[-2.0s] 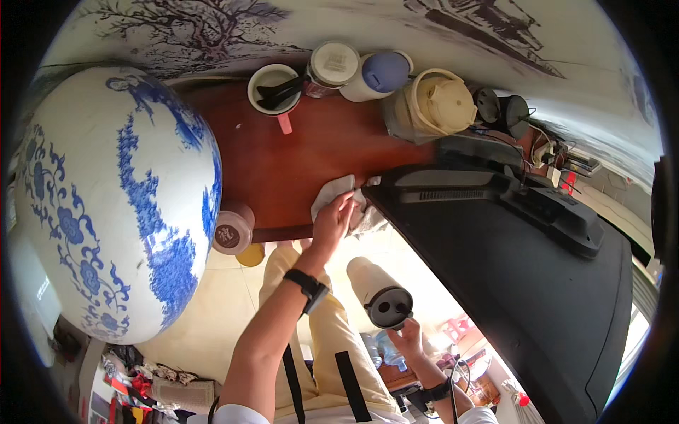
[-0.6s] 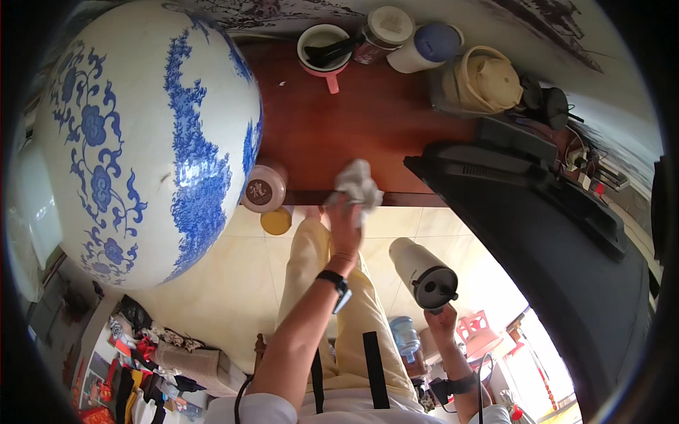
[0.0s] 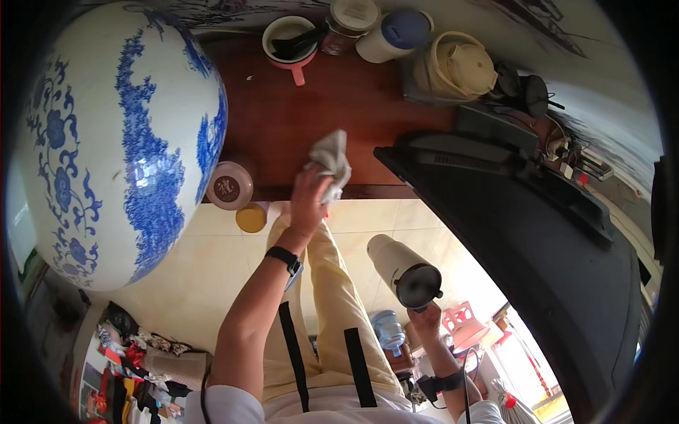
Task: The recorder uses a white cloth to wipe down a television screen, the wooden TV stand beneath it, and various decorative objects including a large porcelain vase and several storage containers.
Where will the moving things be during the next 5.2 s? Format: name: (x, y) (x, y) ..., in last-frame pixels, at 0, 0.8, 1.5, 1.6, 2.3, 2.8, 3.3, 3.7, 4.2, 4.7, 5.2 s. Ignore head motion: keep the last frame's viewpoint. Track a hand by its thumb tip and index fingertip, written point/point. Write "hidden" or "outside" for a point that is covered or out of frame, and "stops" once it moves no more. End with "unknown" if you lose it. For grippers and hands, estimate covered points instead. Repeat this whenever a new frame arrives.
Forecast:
white cloth: (330, 163) (341, 225) (248, 227) (257, 224) (326, 159) (299, 188) (278, 185) (244, 62) (262, 182) (303, 125) (209, 186)
white tumbler with black lid and handle: (404, 271) (425, 282) (377, 117) (390, 110) (411, 94) (403, 99) stops
pink round-lidded container: (229, 185) (229, 185) (243, 181) (255, 176) (336, 94) (336, 83) stops
left hand: (328, 193)/(333, 180) (358, 231)/(364, 225) (241, 230)/(220, 193) (253, 225)/(237, 185) (327, 152)/(315, 114) (275, 189)/(290, 184) (263, 207)/(263, 178) (251, 251)/(246, 232) (250, 263)/(246, 250) (236, 269)/(234, 260) (186, 290)/(184, 283)
right hand: (407, 310)/(408, 304) (425, 323)/(431, 310) (363, 159)/(368, 151) (373, 149)/(378, 141) (384, 133)/(396, 131) (361, 184)/(378, 165) (287, 203)/(277, 159) (238, 108)/(235, 71) (240, 189)/(228, 181) (292, 158)/(294, 129) (216, 194)/(209, 178)

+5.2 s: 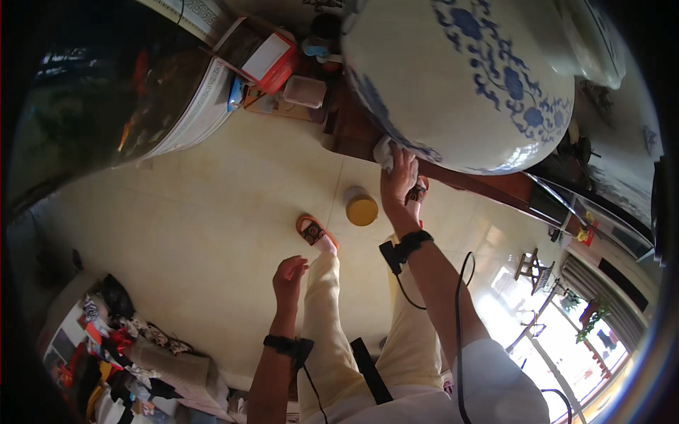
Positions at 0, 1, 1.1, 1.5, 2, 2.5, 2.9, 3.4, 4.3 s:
white cloth: (386, 155) (402, 182) (406, 184) (435, 249) (519, 292) (578, 373) (551, 354) (365, 313) (491, 82)
left hand: (303, 265)/(301, 257) (314, 238)/(314, 229) (318, 239)/(317, 229) (416, 282)/(403, 225) (427, 291)/(432, 260) (502, 352)/(534, 309) (514, 422)/(563, 280) (226, 235)/(240, 186) (414, 130)/(473, 60)
right hand: (387, 165)/(393, 146) (407, 198)/(397, 188) (416, 201)/(407, 189) (467, 263)/(449, 246) (588, 281)/(570, 273) unknown

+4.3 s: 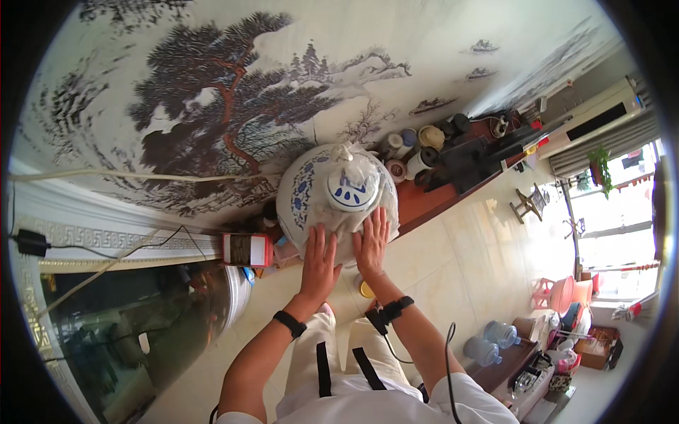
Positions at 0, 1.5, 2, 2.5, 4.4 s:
white cloth: (348, 225) (381, 196) (352, 183) (388, 200) (319, 222)
left hand: (337, 263)/(334, 234) (372, 196)/(362, 175) (372, 201)/(361, 178) (373, 197)/(363, 173) (354, 247)/(345, 223)
right hand: (358, 231)/(368, 209) (373, 207)/(371, 184) (330, 160)/(316, 149) (383, 185)/(374, 178) (386, 200)/(392, 185)

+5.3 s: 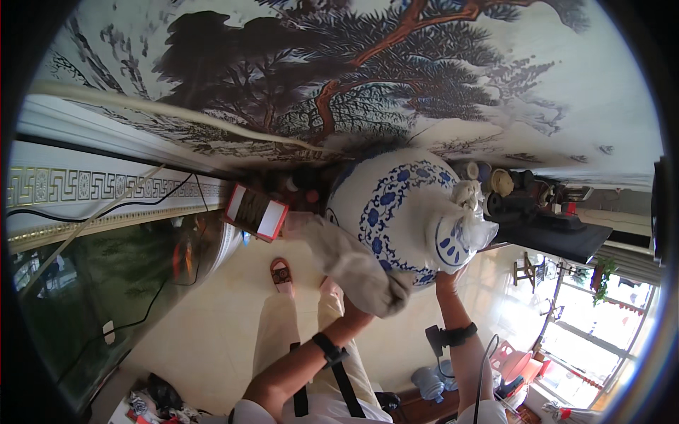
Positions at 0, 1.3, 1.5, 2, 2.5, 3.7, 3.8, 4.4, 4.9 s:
white cloth: (355, 267) (401, 173) (362, 208) (386, 208) (418, 199) (403, 318) (425, 313) (378, 271) (337, 255)
left hand: (372, 277)/(374, 261) (407, 192)/(413, 166) (383, 244)/(394, 212) (399, 223)/(420, 193) (423, 196)/(432, 180) (384, 325)/(383, 308) (386, 326)/(386, 310) (316, 261)/(309, 241) (338, 281)/(317, 237)
right hand: (447, 256)/(465, 244) (464, 260)/(460, 246) (458, 258)/(466, 243) (459, 254)/(467, 241) (458, 245)/(466, 230) (436, 326)/(441, 307) (450, 328)/(460, 311) (430, 267)/(410, 256) (433, 298)/(431, 283)

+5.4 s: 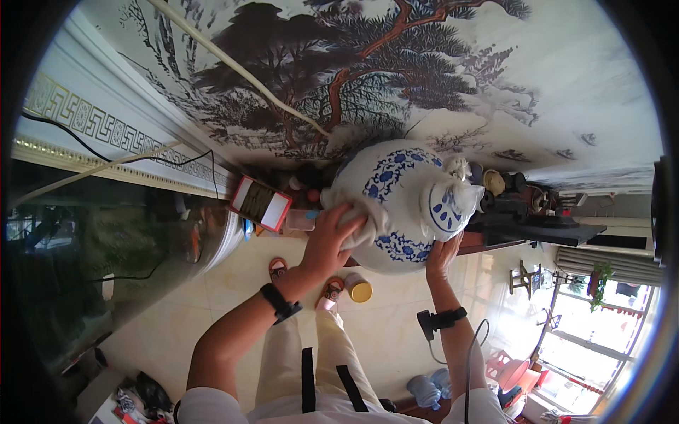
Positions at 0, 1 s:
left hand: (354, 240)/(361, 211) (378, 261)/(382, 236)

